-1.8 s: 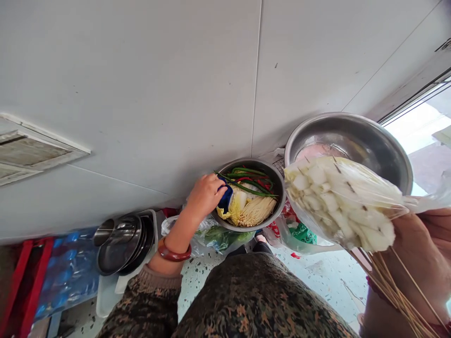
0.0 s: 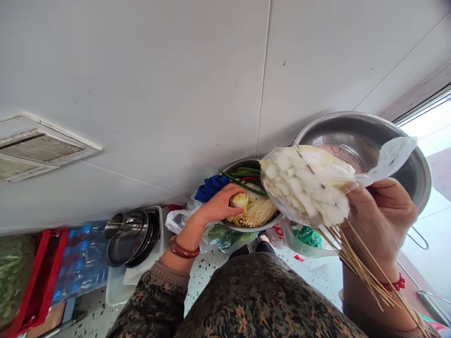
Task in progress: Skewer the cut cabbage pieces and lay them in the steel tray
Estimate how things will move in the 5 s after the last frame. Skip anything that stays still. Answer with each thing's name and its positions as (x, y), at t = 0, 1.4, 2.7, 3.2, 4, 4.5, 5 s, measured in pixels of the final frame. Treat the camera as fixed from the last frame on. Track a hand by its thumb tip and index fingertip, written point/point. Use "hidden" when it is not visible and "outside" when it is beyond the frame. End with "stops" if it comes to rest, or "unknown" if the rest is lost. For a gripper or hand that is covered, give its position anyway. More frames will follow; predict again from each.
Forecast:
plastic bag of skewered white slices: (307, 186) (297, 183) (248, 181) (249, 185) (249, 185) hidden hidden
blue cloth: (211, 187) (211, 187) (222, 189) (203, 193) (232, 202) (245, 220) (256, 192)
pale yellow cabbage piece: (240, 201) (238, 186) hidden hidden hidden hidden hidden
left hand: (242, 211)/(247, 195) (245, 192)/(245, 179) (215, 192)/(219, 188) (172, 174)/(171, 171) (217, 201)/(206, 187) (100, 224)/(103, 210) (218, 161)/(212, 149)
right hand: (345, 181)/(352, 184) (337, 180)/(343, 183) (266, 188)/(260, 175) (267, 188)/(259, 171) (266, 168)/(252, 183) unknown

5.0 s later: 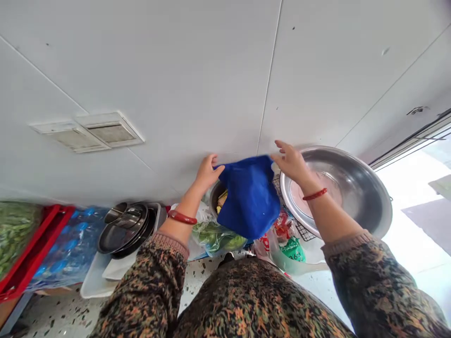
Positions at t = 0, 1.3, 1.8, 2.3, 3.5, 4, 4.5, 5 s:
blue cloth: (249, 195) (249, 200) (249, 200) (249, 200) (248, 200) (210, 220) (161, 252) (124, 257)
steel bowl of vegetables: (222, 198) (222, 198) (222, 198) (222, 198) (234, 202) (203, 224) (144, 267) (101, 276)
plastic bag of leafy greens: (218, 236) (216, 233) (208, 234) (212, 232) (219, 240) (219, 240) (219, 240) (214, 228)
left hand: (223, 165)/(220, 156) (200, 217)/(202, 215) (195, 224)/(198, 215) (196, 224)/(199, 216) (217, 209)/(219, 209) (166, 251)/(157, 239) (120, 306)/(112, 312) (73, 326)/(63, 322)
right hand: (272, 151)/(272, 142) (238, 261)/(229, 259) (231, 234)/(231, 234) (239, 235)/(244, 228) (269, 223)/(267, 217) (254, 254)/(251, 219) (229, 238)/(224, 223) (211, 219)/(211, 216)

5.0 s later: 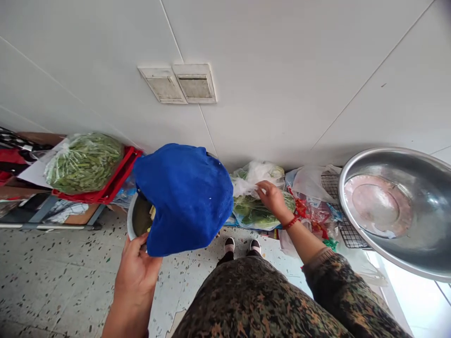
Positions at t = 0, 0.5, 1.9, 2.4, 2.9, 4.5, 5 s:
blue cloth: (185, 197) (183, 190) hidden (229, 209) (242, 229) hidden (362, 209)
steel bowl of vegetables: (172, 205) (171, 196) hidden (214, 208) (228, 222) hidden (336, 197)
plastic bag of leafy greens: (257, 199) (249, 194) (270, 198) (271, 217) (271, 217) (251, 201) (254, 205)
left hand: (153, 232)/(146, 227) (152, 217)/(146, 205) unknown
right hand: (255, 190)/(254, 188) (266, 221)/(264, 222) (279, 217)/(278, 194) (299, 205)/(286, 195) (276, 224)/(286, 236) unknown

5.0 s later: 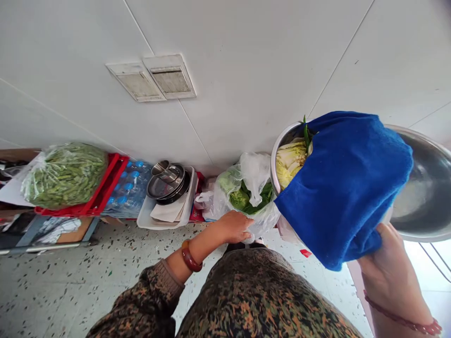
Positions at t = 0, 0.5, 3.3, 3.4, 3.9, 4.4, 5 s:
blue cloth: (345, 185) (334, 191) (273, 180) (275, 180) (270, 179) (270, 179) hidden
steel bowl of vegetables: (323, 178) (314, 182) (263, 178) (264, 178) (263, 177) (263, 177) hidden
plastic bag of leafy greens: (247, 197) (247, 197) (192, 192) stops
left hand: (250, 238)/(252, 228) (246, 202)/(252, 202) (238, 188)/(231, 175) (240, 189)/(233, 176) (151, 289)/(169, 272) outside outside/(5, 299)

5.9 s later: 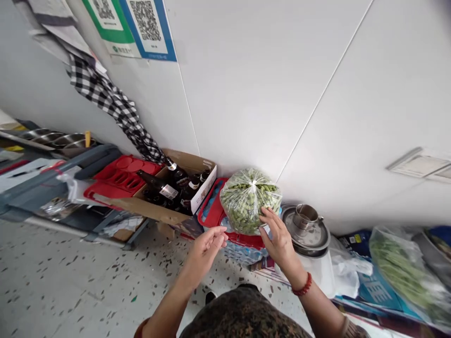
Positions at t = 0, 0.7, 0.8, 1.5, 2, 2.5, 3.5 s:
green bean pod: hidden hidden hidden hidden hidden (272, 184) (260, 188)
left hand: (226, 235)/(228, 232) (255, 194)/(250, 187) (255, 193)/(251, 187) (247, 192)/(250, 193) stops
right hand: (263, 229)/(257, 219) (268, 230)/(258, 220) (273, 223)/(263, 215) (277, 203)/(270, 203) (265, 192)/(260, 190) (278, 180)/(276, 181) (266, 188)/(263, 190)

